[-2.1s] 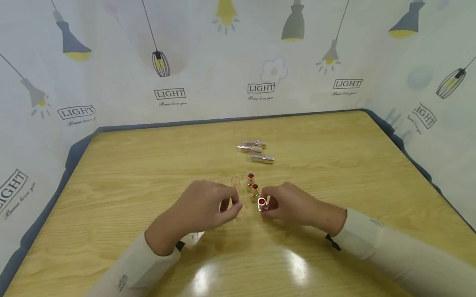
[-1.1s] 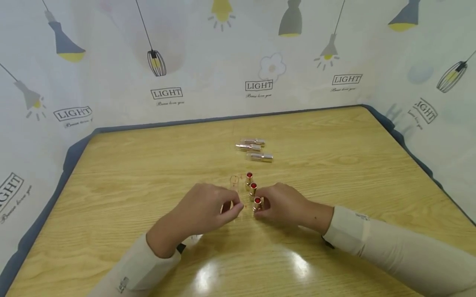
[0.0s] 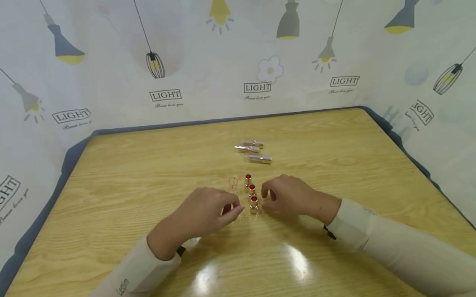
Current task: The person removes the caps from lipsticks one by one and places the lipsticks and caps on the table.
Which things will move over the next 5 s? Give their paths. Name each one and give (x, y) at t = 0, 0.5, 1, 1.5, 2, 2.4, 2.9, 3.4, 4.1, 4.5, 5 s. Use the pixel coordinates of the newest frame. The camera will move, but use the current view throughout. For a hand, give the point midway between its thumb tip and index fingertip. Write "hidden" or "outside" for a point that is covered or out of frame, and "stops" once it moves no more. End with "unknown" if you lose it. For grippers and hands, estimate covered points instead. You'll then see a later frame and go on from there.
red lipstick in metallic tube: (260, 158) (260, 158) (256, 159) (256, 160) (259, 158) (261, 172) (252, 197) (252, 203) (254, 201) (254, 203) (255, 206)
clear pinkish lipstick cap: (252, 158) (252, 158) (250, 159) (250, 160) (252, 155) (253, 170) (244, 196) (242, 202) (243, 200) (244, 202) (245, 204)
left hand: (241, 209) (241, 209) (241, 209) (241, 208) (239, 206) (238, 205) (240, 192) (245, 202) (245, 200) (246, 201) (247, 206)
right hand: (262, 199) (264, 160) (258, 159) (259, 160) (260, 160) (263, 174) (253, 198) (252, 205) (256, 202) (253, 206) (254, 210)

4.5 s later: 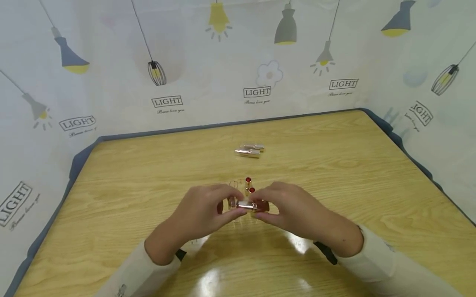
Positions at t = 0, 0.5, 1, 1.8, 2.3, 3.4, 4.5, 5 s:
red lipstick in metallic tube: (251, 205) (251, 209) (254, 209) (266, 191) (270, 183) (269, 180) (270, 171) (254, 168)
clear pinkish lipstick cap: (241, 205) (242, 208) (242, 208) (224, 179) (216, 174) (229, 175) stops
left hand: (245, 204) (246, 209) (246, 208) (228, 179) (223, 176) (232, 178) (224, 174) (224, 178)
right hand: (251, 209) (253, 212) (255, 210) (264, 193) (265, 186) (265, 185) (266, 175) (255, 173)

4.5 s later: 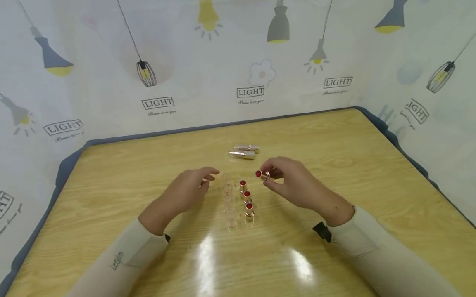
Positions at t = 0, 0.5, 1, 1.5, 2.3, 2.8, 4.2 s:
red lipstick in metallic tube: (263, 175) (247, 171) (239, 174) (237, 174) stops
red lipstick in metallic tube: (243, 154) (243, 154) (243, 154) (243, 154) (242, 153) (245, 154) (223, 192)
clear pinkish lipstick cap: (235, 153) (235, 153) (235, 153) (235, 153) (234, 153) (237, 153) (213, 193)
left hand: (217, 177) (217, 182) (214, 180) (214, 180) (212, 183) (214, 187) (224, 182)
right hand: (261, 178) (249, 175) (243, 177) (243, 177) (245, 156) (248, 155) (233, 191)

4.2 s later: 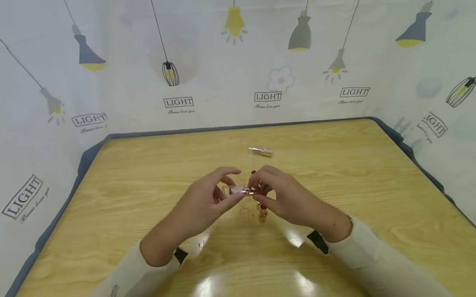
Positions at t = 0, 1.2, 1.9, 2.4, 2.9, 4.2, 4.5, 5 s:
red lipstick in metallic tube: (243, 191) (250, 207) (248, 202) (250, 203) stops
clear pinkish lipstick cap: (233, 191) (241, 204) (238, 200) (241, 201) (240, 205) stops
left hand: (244, 180) (252, 206) (248, 201) (250, 202) (251, 206) stops
right hand: (251, 191) (250, 213) (250, 207) (251, 208) stops

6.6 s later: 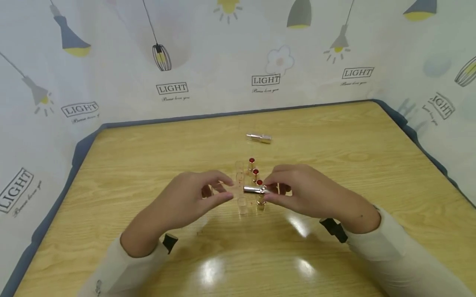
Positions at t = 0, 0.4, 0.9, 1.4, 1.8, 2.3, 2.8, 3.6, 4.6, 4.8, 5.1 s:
red lipstick in metallic tube: (259, 191) (262, 180) (269, 175) (276, 166) (276, 169) (279, 165) (275, 161) (263, 154) (252, 155) stops
clear pinkish lipstick cap: (228, 190) (215, 179) (228, 146) (233, 148) (234, 156) (238, 157) stops
left hand: (235, 190) (227, 178) (235, 147) (238, 150) (237, 157) (239, 159) (219, 154) (217, 163) (220, 169) stops
right hand: (262, 195) (266, 187) (270, 183) (275, 177) (275, 177) (278, 175) (276, 169) (260, 158) (253, 160) (254, 160) (256, 155)

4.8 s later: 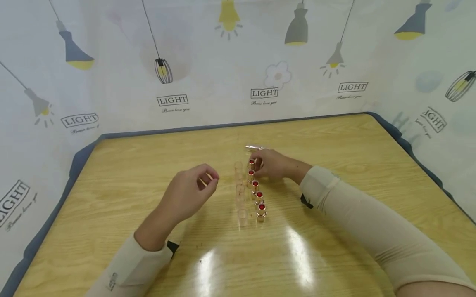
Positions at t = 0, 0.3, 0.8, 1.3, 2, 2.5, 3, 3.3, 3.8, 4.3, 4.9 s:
red lipstick in metallic tube: (257, 148) (257, 148) (257, 148) (259, 149) (262, 151) (261, 154) (254, 181) (250, 198) (248, 204) (252, 208) (263, 196)
clear pinkish lipstick cap: (251, 147) (251, 147) (251, 147) (251, 148) (255, 148) (254, 149) (246, 177) (238, 198) (237, 204) (241, 208) (233, 201)
left hand: (220, 179) (218, 179) (218, 181) (219, 182) (221, 182) (223, 183) (235, 175) (245, 192) (248, 205) (250, 209) (243, 200)
right hand: (253, 171) (255, 165) (266, 150) (262, 151) (266, 154) (262, 160) (260, 185) (256, 197) (255, 205) (259, 209) (268, 197)

